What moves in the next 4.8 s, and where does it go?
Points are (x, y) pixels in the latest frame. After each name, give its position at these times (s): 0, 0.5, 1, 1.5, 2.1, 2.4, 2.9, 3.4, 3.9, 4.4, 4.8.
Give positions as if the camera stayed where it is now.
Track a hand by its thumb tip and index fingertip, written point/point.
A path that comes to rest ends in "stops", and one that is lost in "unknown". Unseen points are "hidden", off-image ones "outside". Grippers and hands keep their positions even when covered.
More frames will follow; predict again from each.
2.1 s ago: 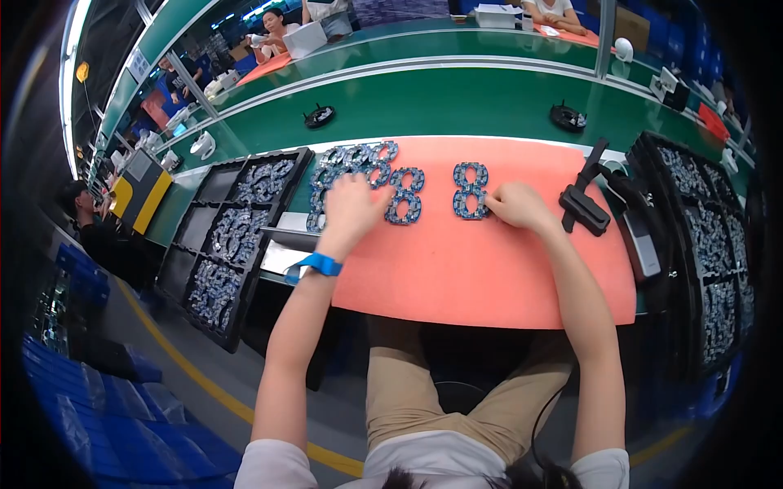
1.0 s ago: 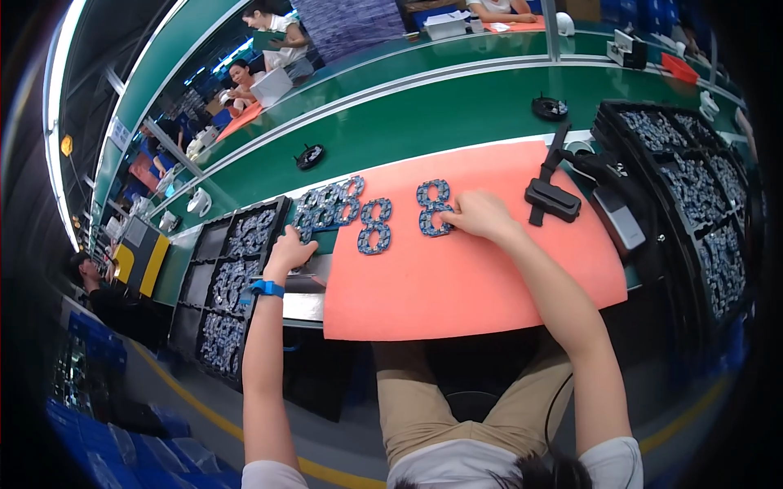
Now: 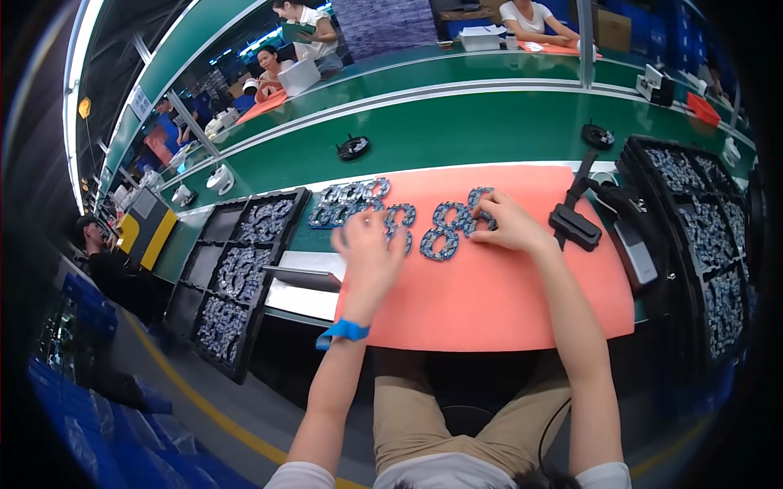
blue figure-eight circuit board: (481, 211) (486, 214) (489, 215) (487, 215) (490, 211) (484, 196) (488, 200) (500, 219) (500, 224) (499, 220) (497, 217)
thin circuit board edge strip: hidden (311, 275) (353, 318) hidden hidden hidden hidden hidden hidden hidden hidden
left hand: (398, 233)/(381, 215) (335, 280)/(327, 263) (359, 325)/(368, 316) (462, 374)/(466, 358) (478, 300)/(479, 256) (451, 194)/(474, 201) (463, 197)/(486, 198) (486, 206)/(496, 217) (497, 219)/(498, 228) (487, 213)/(494, 221) (484, 204)/(490, 214)
right hand: (475, 238)/(477, 217) (486, 241)/(486, 217) (488, 245)/(488, 219) (486, 247)/(486, 221) (484, 240)/(486, 217) (474, 219)/(488, 199) (524, 174)/(522, 173) (522, 171)/(511, 201) (518, 176)/(512, 202) (523, 174)/(512, 199) (527, 175)/(520, 192)

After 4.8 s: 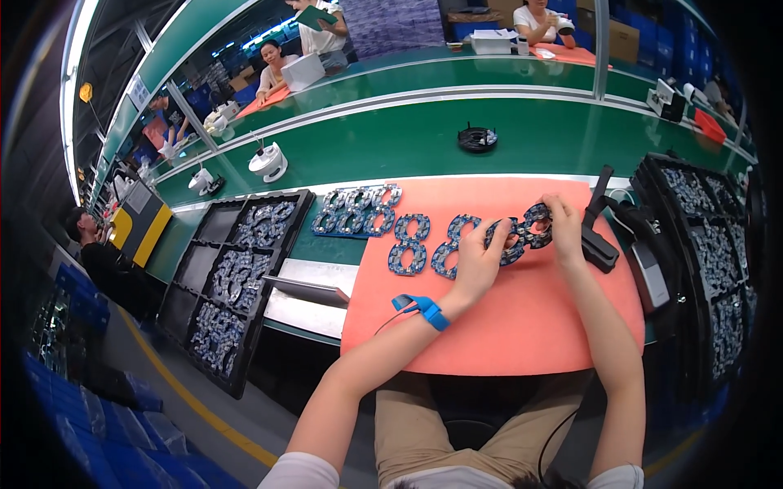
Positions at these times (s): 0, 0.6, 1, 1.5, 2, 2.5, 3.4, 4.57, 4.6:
blue figure-eight circuit board: (520, 235) (516, 248) (517, 249) (537, 257) (535, 260) (539, 263) (538, 268) (538, 274) (540, 275)
left hand: (506, 221)/(510, 230) (516, 231)/(510, 238) (517, 233)/(513, 240) (487, 210)/(491, 221) (496, 220)/(481, 199) (516, 254)/(497, 203) (508, 252)/(488, 229) (510, 258)/(487, 238) (511, 258)/(488, 238)
right hand: (549, 191)/(540, 208) (538, 195)/(536, 228) (537, 193)/(537, 229) (515, 216)/(508, 229) (508, 225)/(505, 231) (508, 233)/(510, 239) (507, 243)/(506, 244) (505, 249)/(505, 252) (505, 247)/(506, 251)

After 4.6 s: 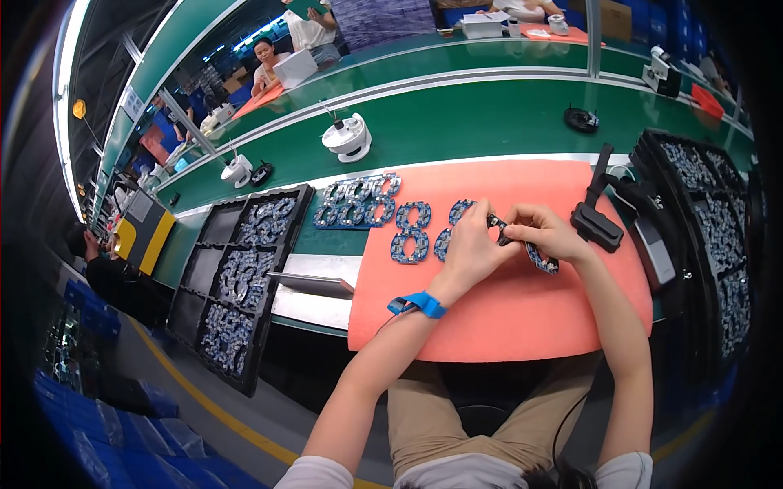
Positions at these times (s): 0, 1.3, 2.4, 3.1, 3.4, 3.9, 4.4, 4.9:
blue figure-eight circuit board: (542, 257) (544, 261) (544, 234) (540, 240) stops
curved blue circuit board piece: (497, 229) (496, 235) (489, 203) (196, 332) (200, 321) (214, 287) (211, 289) hidden
left hand: (512, 240)/(487, 221) (513, 248)/(489, 230) (491, 215)/(485, 189) (203, 337)/(193, 327) (199, 323)/(195, 314) (210, 288)/(214, 289) stops
right hand: (505, 230)/(506, 233) (511, 244)/(510, 245) (530, 203)/(536, 205) (528, 214)/(532, 216) stops

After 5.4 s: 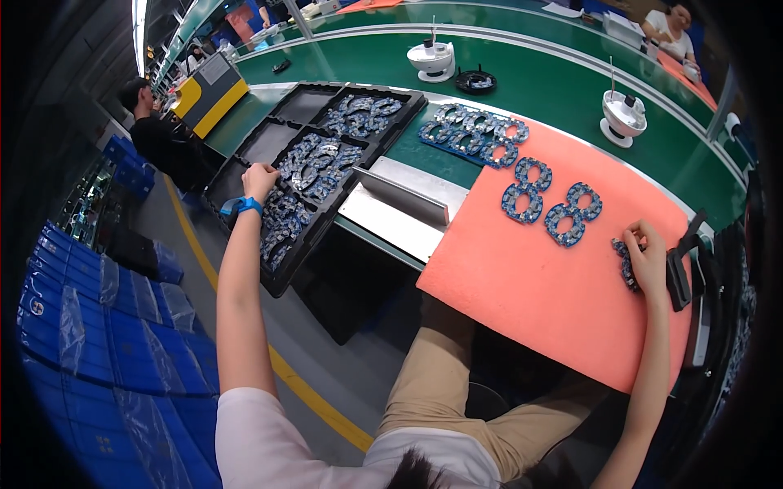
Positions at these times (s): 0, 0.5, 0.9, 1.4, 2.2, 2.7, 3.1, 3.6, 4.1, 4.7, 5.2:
blue figure-eight circuit board: (628, 264) (629, 256) (630, 258) (619, 225) (629, 233) (615, 235) (611, 242) (621, 243) hidden hidden hidden
curved blue circuit board piece: hidden hidden hidden hidden (606, 227) (371, 257) (221, 206) (236, 204) stops
curved blue circuit board piece: hidden hidden hidden hidden hidden hidden hidden hidden (480, 347) (287, 219) (241, 188)
left hand: (279, 173)/(274, 173) (376, 222)/(381, 220) (599, 289)/(606, 260) (608, 231)/(611, 222) (609, 232)/(611, 226) (352, 250)/(364, 239) (215, 208)/(211, 206) (227, 202)/(220, 203) (439, 360)/(452, 334) (290, 221)/(293, 221) (233, 194)/(231, 193)
right hand: (630, 233)/(632, 237) (641, 213)/(628, 236) (660, 215)/(638, 241) (645, 211)/(623, 220) (641, 213)/(630, 230) (625, 224)/(610, 245) (621, 229)/(610, 252) (626, 240)/(616, 248) (497, 352)/(492, 344) (512, 319)/(508, 296) (597, 265)/(589, 264)

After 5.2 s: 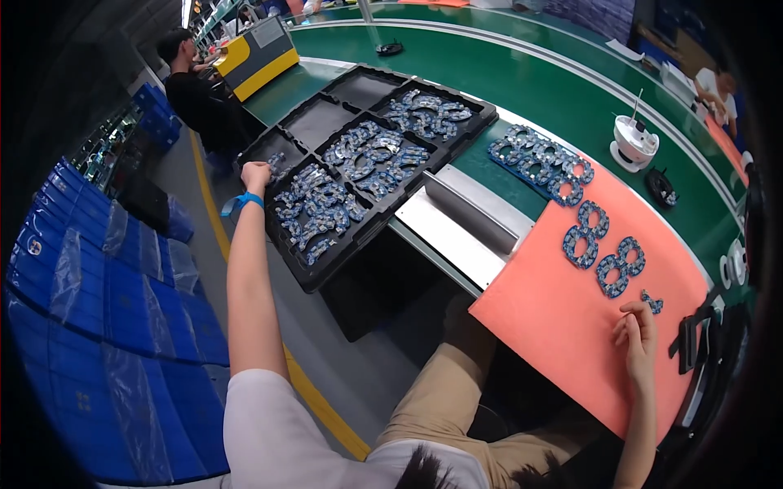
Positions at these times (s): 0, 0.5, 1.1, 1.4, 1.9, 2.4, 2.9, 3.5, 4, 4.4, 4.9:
blue figure-eight circuit board: (620, 267) (620, 267) (639, 255) (635, 276) (634, 277) (634, 279) (631, 289) (630, 290) (639, 306) (605, 317) (607, 314)
curved blue circuit board piece: hidden hidden hidden hidden hidden hidden hidden hidden (648, 245) (649, 249) (652, 271)
left hand: (265, 166)/(263, 164) (324, 208)/(325, 198) (629, 281)/(633, 229) (623, 282)/(633, 261) (626, 283)/(635, 266) (623, 285)/(632, 265) (623, 292)/(636, 274) (624, 291)/(635, 277) (637, 237)/(625, 235) (636, 240)/(622, 242) (637, 226)/(633, 239)
right hand: (630, 315)/(623, 313) (633, 257)/(646, 243) (648, 252)/(658, 245) (659, 246)/(654, 252) (662, 243)/(647, 263) (653, 253)/(645, 266) (655, 252)/(642, 277) (654, 249)/(644, 282) (651, 261)/(639, 280) (606, 286)/(613, 277) (613, 279)/(620, 273)

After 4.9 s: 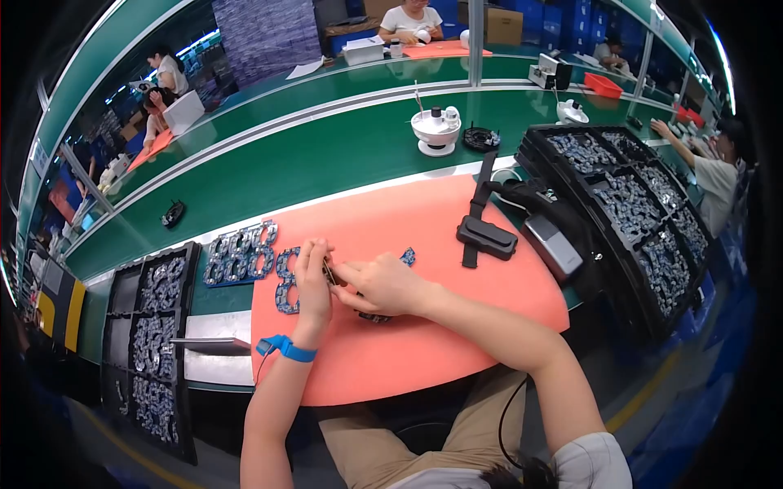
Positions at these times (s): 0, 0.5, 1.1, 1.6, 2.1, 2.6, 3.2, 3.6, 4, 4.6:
blue figure-eight circuit board: (373, 311) (369, 304) (369, 312) (371, 302) (366, 312) (385, 300) (392, 302) (373, 335) (338, 462) (406, 350)
curved blue circuit board piece: (328, 270) (314, 257) (313, 267) (286, 266) (293, 425) (151, 444) (127, 380) (122, 385) (115, 391) (115, 391)
left hand: (316, 238)/(327, 247) (333, 244)/(315, 250) (340, 247)/(318, 261) (290, 274)/(287, 251) (307, 433)/(283, 421) (155, 447)/(151, 442) (122, 376)/(121, 379) (132, 390)/(132, 385) (286, 475)/(280, 458) (115, 410)/(115, 408)
right hand: (338, 292)/(345, 278) (341, 274)/(344, 268) (339, 277)/(331, 278) (346, 259)/(344, 270) (341, 275)/(342, 282) (358, 268)/(362, 280) (366, 274)/(381, 285) (348, 316)/(354, 321) (299, 461)/(308, 449) (371, 329)/(367, 333)

